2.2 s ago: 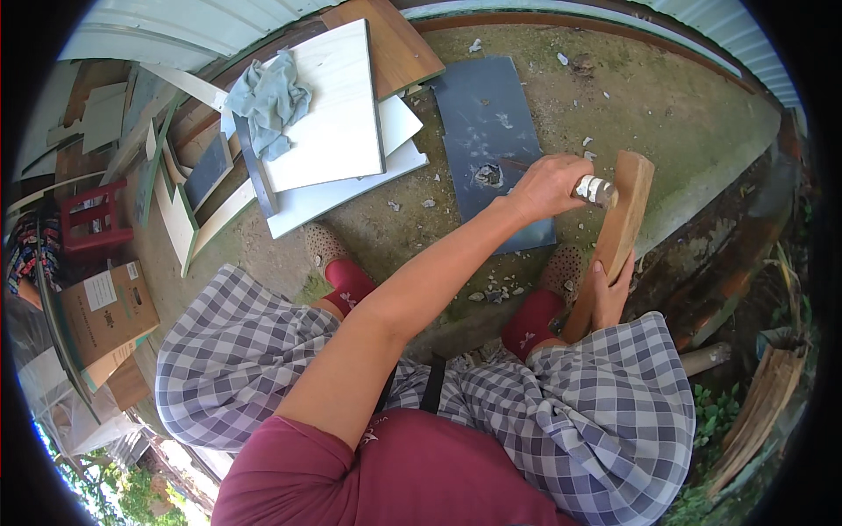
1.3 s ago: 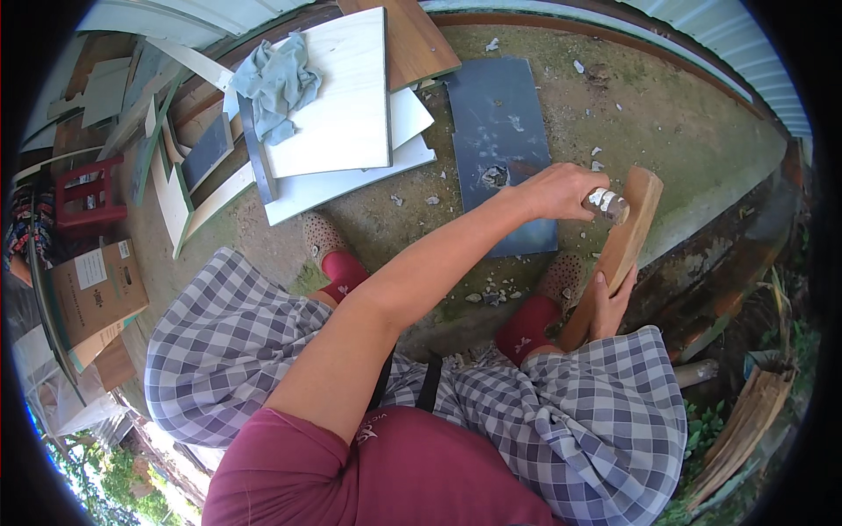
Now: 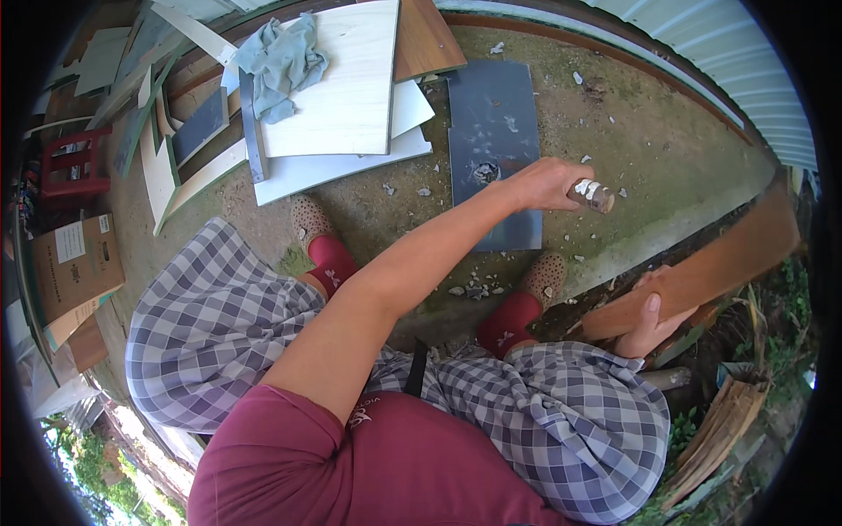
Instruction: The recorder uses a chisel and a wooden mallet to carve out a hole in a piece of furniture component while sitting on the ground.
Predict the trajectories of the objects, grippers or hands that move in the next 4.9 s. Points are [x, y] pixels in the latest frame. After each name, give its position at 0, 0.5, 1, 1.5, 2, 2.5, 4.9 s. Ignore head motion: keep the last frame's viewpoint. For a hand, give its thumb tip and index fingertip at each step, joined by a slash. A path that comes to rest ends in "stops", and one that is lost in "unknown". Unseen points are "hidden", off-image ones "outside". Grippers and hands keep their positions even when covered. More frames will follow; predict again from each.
chisel with taped wooden handle: [558, 184] [551, 192] [511, 139] [494, 108] [511, 108] [522, 125] [505, 139]
long wooden block used as mallet: [697, 276] [642, 253] [638, 264] [624, 256] [624, 250] [607, 240] [622, 229]
left hand: [577, 207]/[584, 188] [571, 213]/[574, 196] [543, 134]/[528, 124] [526, 108]/[504, 94] [531, 114]/[514, 92] [548, 126]/[530, 105] [531, 140]/[516, 118]
right hand: [643, 291]/[683, 268] [617, 274]/[654, 257] [609, 283]/[646, 268] [598, 280]/[635, 264] [596, 279]/[632, 262] [589, 267]/[619, 250] [592, 296]/[617, 270]

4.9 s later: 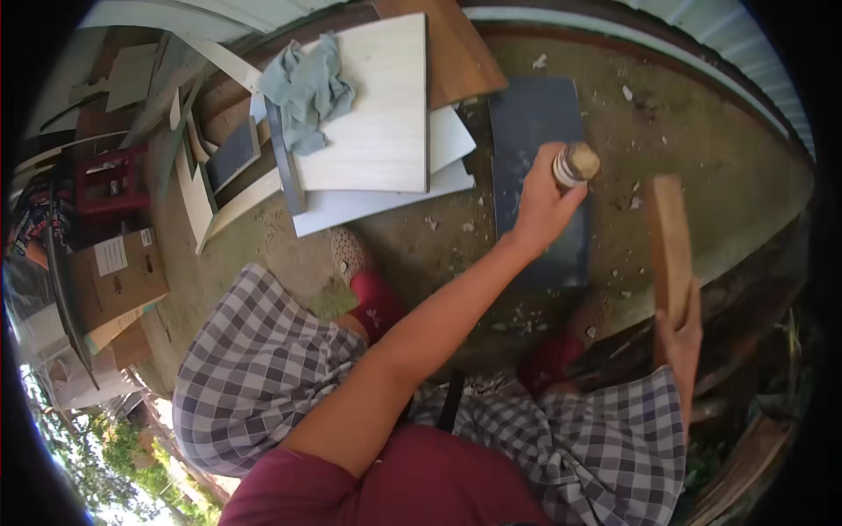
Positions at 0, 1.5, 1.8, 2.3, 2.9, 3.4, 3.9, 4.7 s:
chisel with taped wooden handle: [560, 179] [567, 196] [561, 187] [566, 193] [573, 199] [578, 211] [591, 217] [559, 129]
long wooden block used as mallet: [674, 270] [594, 303] [589, 294] [591, 298] [594, 297] [602, 290] [595, 304] [590, 296]
left hand: [588, 181]/[573, 156] [592, 193]/[580, 173] [588, 191]/[576, 169] [589, 194]/[576, 174] [585, 206]/[581, 178] [598, 217]/[594, 189] [598, 227]/[598, 203] [586, 152]/[580, 118]
right hand: [636, 340]/[665, 311] [578, 333]/[608, 310] [570, 343]/[603, 319] [572, 333]/[606, 311] [575, 326]/[608, 307] [583, 316]/[612, 300] [574, 329]/[606, 310] [575, 329]/[611, 311]

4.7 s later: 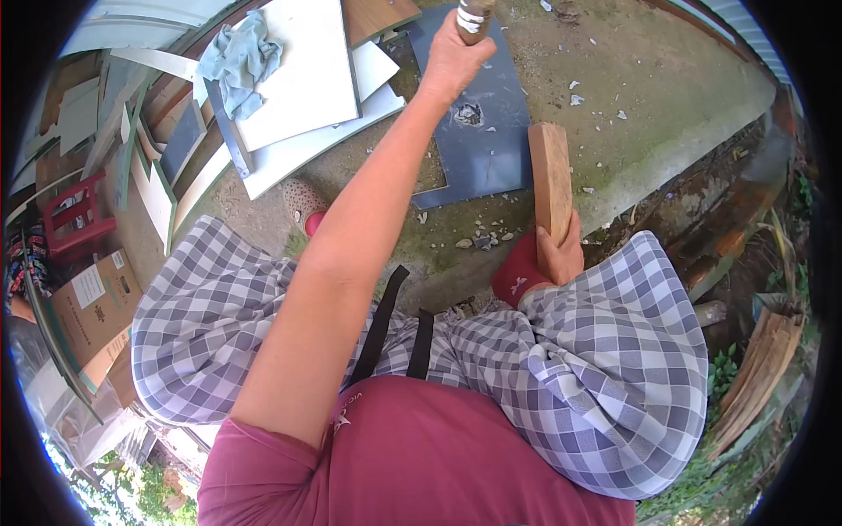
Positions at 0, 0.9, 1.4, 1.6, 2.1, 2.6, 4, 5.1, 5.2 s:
chisel with taped wooden handle: [471, 33] [501, 54] [505, 64] [514, 66] [465, 47] [480, 57] [460, 48] [481, 54] [494, 60]
long wooden block used as mallet: [553, 197] [557, 198] [769, 172] [604, 89] [657, 128] [656, 140] [692, 100] [675, 114] [713, 111]
left hand: [501, 46]/[490, 21] [523, 64]/[516, 42] [518, 67]/[506, 51] [540, 70]/[526, 52] [497, 46]/[479, 42] [508, 57]/[493, 44] [491, 45]/[474, 37] [506, 56]/[489, 42] [517, 61]/[502, 47]

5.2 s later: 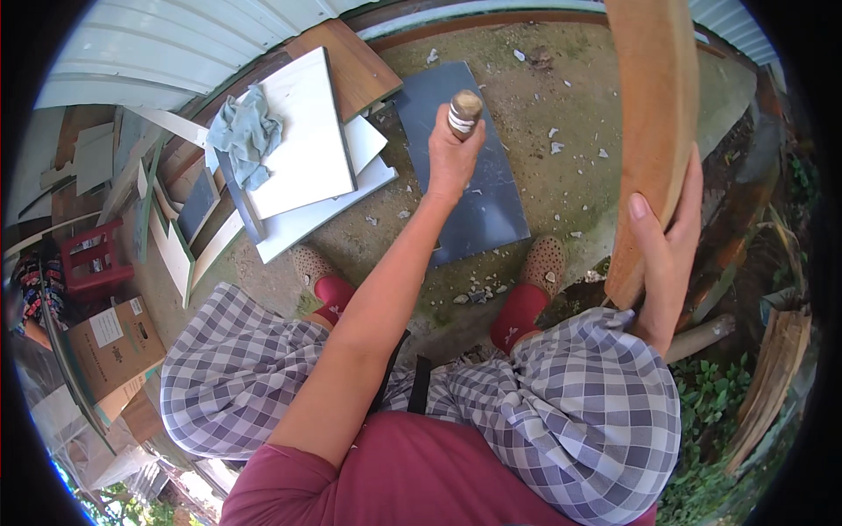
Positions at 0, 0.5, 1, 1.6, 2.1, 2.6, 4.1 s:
chisel with taped wooden handle: [460, 126] [408, 123] [383, 153] [426, 122] [457, 122] [425, 124] [457, 126]
long wooden block used as mallet: [657, 138] [598, 130] [588, 197] [588, 191] [618, 159] [620, 168] [605, 172]
left hand: [481, 124]/[466, 112] [439, 116]/[423, 112] [396, 128]/[387, 133] [447, 111]/[422, 100] [476, 122]/[457, 108] [451, 119]/[436, 109] [475, 129]/[461, 109]
right hand: [632, 192]/[678, 137] [586, 190]/[624, 119] [579, 214]/[608, 195] [576, 209]/[606, 192] [602, 181]/[639, 149] [598, 193]/[633, 144] [587, 213]/[625, 177]

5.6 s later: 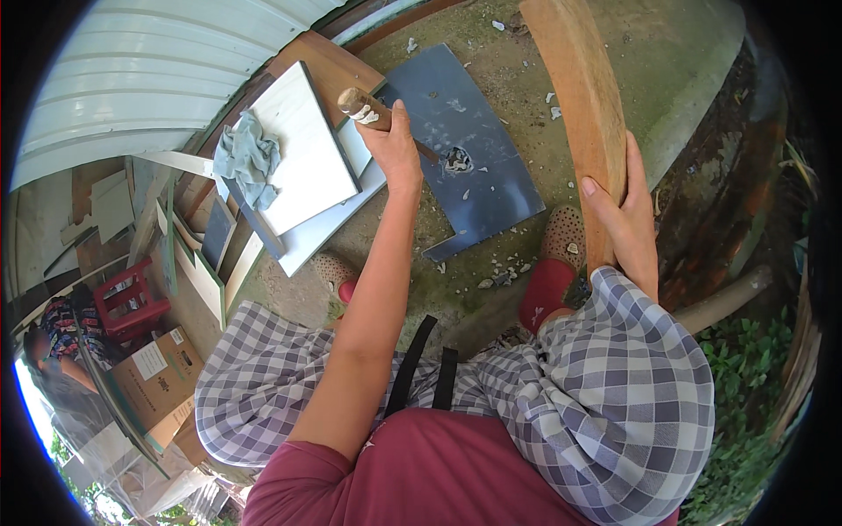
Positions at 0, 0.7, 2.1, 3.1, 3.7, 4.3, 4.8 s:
chisel with taped wooden handle: [389, 126] [402, 116] [379, 123] [396, 131] [405, 141] [359, 164] [379, 151]
long wooden block used as mallet: [595, 125] [598, 91] [603, 130] [571, 97] [360, 106] [576, 128] [598, 134]
left hand: [398, 102]/[377, 104] [418, 99]/[391, 97] [395, 106]/[373, 101] [415, 119]/[389, 116] [425, 121]/[389, 110] [348, 148]/[336, 155] [378, 133]/[367, 137]
right hand: [584, 181]/[615, 131] [536, 107]/outside [601, 167]/[618, 120] [550, 111]/[570, 13] [441, 155]/[414, 77] [575, 166]/[597, 101] [596, 175]/[617, 125]

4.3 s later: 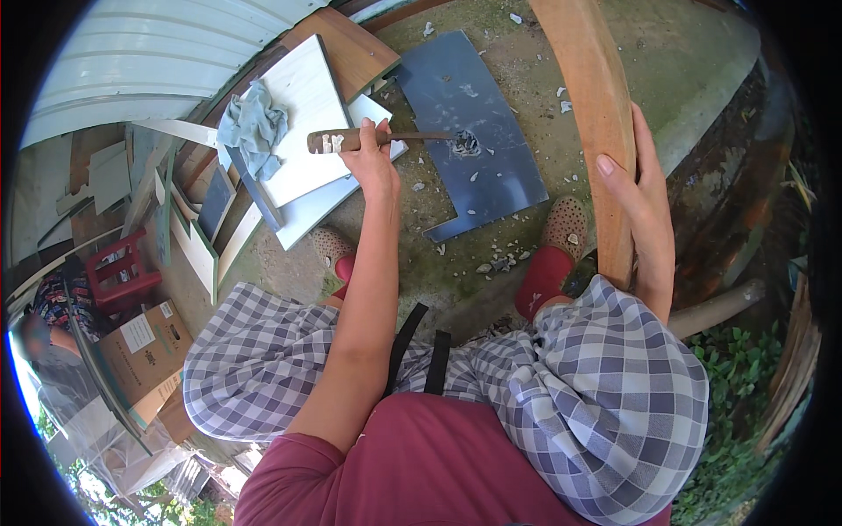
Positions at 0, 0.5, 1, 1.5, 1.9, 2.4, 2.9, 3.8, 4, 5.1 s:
chisel with taped wooden handle: [375, 137] [398, 125] [405, 126] [346, 128] [361, 111] [390, 116] [381, 125] [397, 128] [397, 124] [382, 119]
long wooden block used as mallet: [603, 121] [622, 131] [608, 139] [585, 178] [579, 170] [597, 193] stops
left hand: [366, 119]/[353, 126] [400, 106]/[387, 110] [417, 107]/[396, 110] [356, 106]/[347, 113] [373, 98]/[360, 101] [404, 101]/[390, 106] [395, 105]/[382, 108] [416, 109]/[407, 118] [414, 107]/[406, 115] [400, 102]/[392, 107]
right hand: [601, 156]/[624, 100] [618, 169]/[639, 126] [606, 185]/[628, 140] [579, 188]/[601, 167] [574, 185]/[595, 163] [588, 209]/[616, 186] [589, 214]/[619, 197] [582, 217]/[615, 195] [585, 214]/[616, 195] [590, 217]/[618, 197]

